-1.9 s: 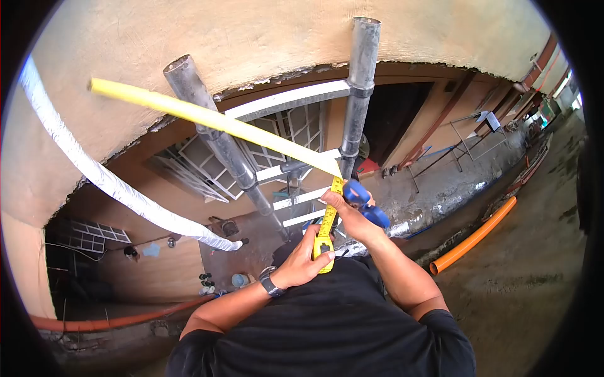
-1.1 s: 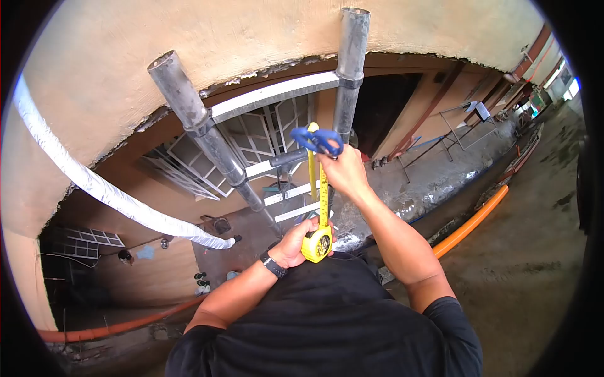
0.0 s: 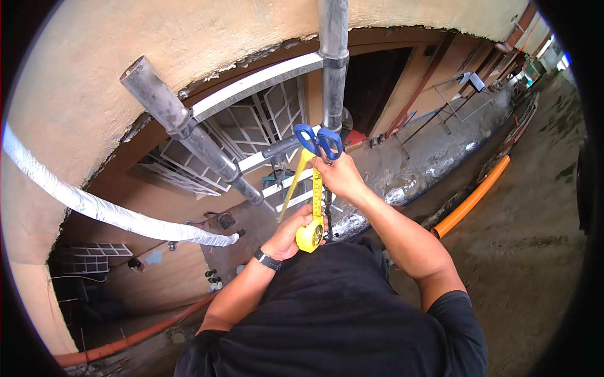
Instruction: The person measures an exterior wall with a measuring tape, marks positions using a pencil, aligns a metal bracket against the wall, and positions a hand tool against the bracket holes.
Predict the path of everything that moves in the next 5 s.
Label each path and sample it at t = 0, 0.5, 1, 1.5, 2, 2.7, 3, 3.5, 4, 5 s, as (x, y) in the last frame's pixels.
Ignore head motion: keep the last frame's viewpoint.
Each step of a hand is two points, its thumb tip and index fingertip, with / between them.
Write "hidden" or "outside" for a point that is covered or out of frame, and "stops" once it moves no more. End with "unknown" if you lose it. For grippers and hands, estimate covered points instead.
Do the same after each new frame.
yellow tape measure: (310, 236) (312, 215) (316, 212) (333, 196) (356, 175) (348, 193) (340, 189) (335, 160) (358, 108) outside
blue-handled scissors: (321, 148) (333, 180) (331, 195) (347, 192) (376, 164) (351, 174) (346, 173) (330, 144) (343, 93) outside
left hand: (310, 217)/(322, 211) (298, 194)/(312, 192) (301, 192)/(314, 188) (313, 190)/(314, 172) (340, 177)/(336, 153) (336, 184)/(334, 180) (328, 186)/(327, 179) (315, 166)/(318, 150) (255, 148)/(259, 134) (88, 73)/(86, 71)
right hand: (309, 157)/(313, 158) (323, 203)/(327, 192) (328, 204)/(323, 191) (336, 223)/(342, 170) (352, 207)/(350, 154) (335, 199)/(341, 177) (331, 196)/(334, 171) (324, 179)/(344, 144) (346, 127)/(367, 88) outside

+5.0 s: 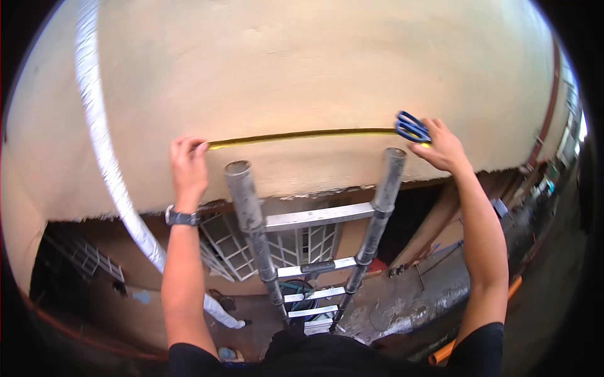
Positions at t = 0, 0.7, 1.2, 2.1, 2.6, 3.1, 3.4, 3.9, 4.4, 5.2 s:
yellow tape measure: (423, 142) (427, 123) (424, 125) (412, 128) (405, 130) (414, 102) (423, 107) (433, 110) (429, 110) (418, 109)
blue-handled scissors: (413, 129) (421, 113) (418, 109) (421, 120) (413, 123) (416, 96) (417, 99) (421, 90) stops
left hand: (202, 145)/(200, 142) (193, 127)/(186, 120) (196, 126)/(189, 119) (204, 142)/(194, 137) (213, 142)/(205, 141) (204, 92)/(198, 96) (203, 93)/(198, 97) (200, 92)/(198, 97) (202, 93)/(199, 97) (205, 97)/(202, 103)
right hand: (413, 145)/(423, 123) (420, 127)/(430, 113) (416, 121)/(427, 115) (422, 131)/(424, 117) (416, 135)/(416, 118) (416, 108)/(424, 93) (416, 111)/(428, 98) (420, 103)/(432, 100) (416, 104)/(432, 95) (415, 103)/(430, 93)

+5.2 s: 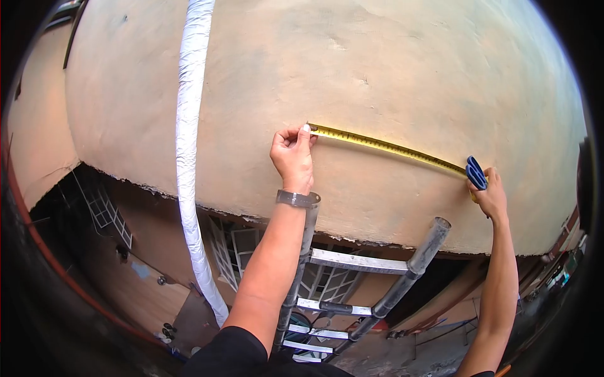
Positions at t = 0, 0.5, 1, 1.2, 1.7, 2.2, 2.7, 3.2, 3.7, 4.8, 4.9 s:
yellow tape measure: (475, 191) (473, 190) (472, 192) (472, 192) (471, 194) (471, 193) (470, 194) (468, 200) (420, 300) (326, 367) (324, 367)
blue-handled scissors: (477, 174) (476, 173) (476, 174) (476, 173) (475, 173) (476, 172) (475, 172) (473, 180) (431, 283) (362, 361) (394, 342)
left hand: (304, 125)/(299, 129) (304, 114)/(299, 120) (303, 123)/(298, 129) (306, 115)/(300, 121) (304, 114)/(298, 120) (303, 125)/(299, 131) (303, 118)/(299, 123) (301, 126)/(295, 129) (298, 234)/(314, 234) (335, 342)/(344, 346) (342, 345)/(346, 350)
right hand: (471, 182)/(485, 176) (471, 182)/(484, 175) (470, 181)/(483, 176) (470, 182)/(484, 176) (471, 182)/(484, 175) (470, 181)/(484, 174) (469, 183)/(483, 175) (468, 190)/(482, 181) (421, 294)/(440, 283) (350, 368)/(363, 357) (378, 347)/(397, 331)

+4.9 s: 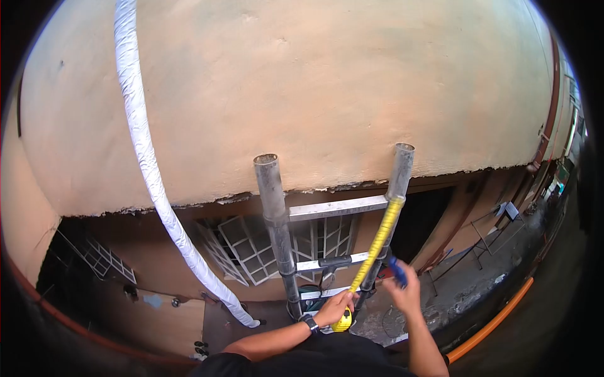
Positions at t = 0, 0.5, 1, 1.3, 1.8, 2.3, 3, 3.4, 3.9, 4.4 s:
yellow tape measure: (342, 320) (271, 249) (223, 165) (183, 131) (190, 137) (196, 139) (203, 128) (205, 129) (207, 127) (209, 126)
blue-handled scissors: (398, 273) (432, 169) (419, 99) (421, 76) (413, 75) (408, 73) (409, 74) (408, 73) (405, 77) (408, 85)
left hand: (350, 293)/(357, 297) (302, 217)/(296, 227) (260, 133)/(248, 142) (219, 99)/(206, 110) (212, 99)/(202, 109) (213, 101)/(205, 105) (220, 95)/(209, 102) stops
right hand: (384, 283)/(397, 262) (415, 173)/(412, 180) (399, 106)/(397, 111) (405, 80)/(402, 85) (399, 80)/(398, 81) (394, 78)/(394, 77) (394, 79)/(394, 77) (394, 78)/(395, 77) (393, 77)/(394, 82) (392, 84)/(391, 90)

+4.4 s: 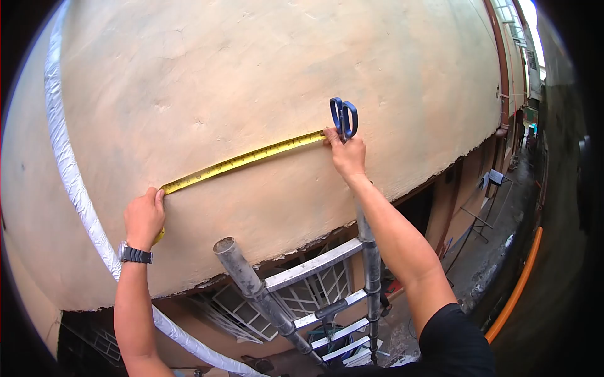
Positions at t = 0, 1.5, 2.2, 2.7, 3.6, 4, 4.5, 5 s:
yellow tape measure: (157, 234) (161, 231) (162, 231) (162, 231) (237, 370) (304, 370) outside outside
blue-handled scissors: (344, 123) (338, 105) (341, 122) (341, 125) (380, 147) (369, 148) (399, 269) (406, 344)
left hand: (160, 192)/(154, 201) (161, 190)/(154, 202) (161, 191)/(154, 200) (161, 190)/(155, 201) (225, 352)/(230, 347) (299, 376)/(304, 374) outside outside
right hand: (327, 128)/(328, 134) (328, 118)/(329, 123) (330, 133)/(331, 139) (329, 135)/(331, 140) (344, 138)/(349, 135) (333, 132)/(340, 129) (383, 278)/(382, 279) (403, 352)/(401, 354)

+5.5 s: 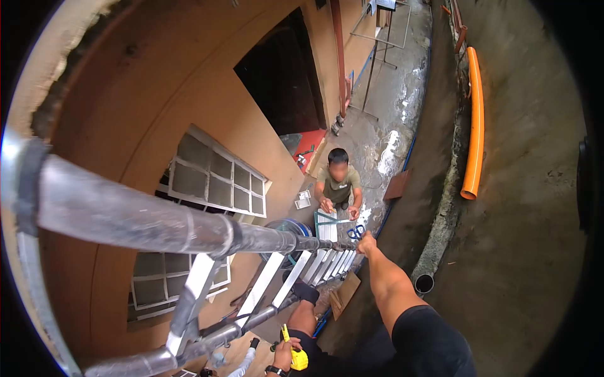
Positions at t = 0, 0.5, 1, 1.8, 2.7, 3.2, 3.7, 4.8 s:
yellow tape measure: (297, 359) (295, 343) (293, 339) hidden hidden hidden hidden outside
blue-handled scissors: (357, 234) (358, 222) (370, 212) hidden hidden hidden hidden hidden
yellow pencil: hidden (341, 216) (347, 222) outside hidden hidden hidden hidden
left hand: (289, 342)/(299, 341) (307, 315)/(314, 317) (308, 309)/(314, 311) unknown
right hand: (362, 245)/(362, 238) (359, 234)/(361, 228) (348, 222)/(350, 224) outside unknown

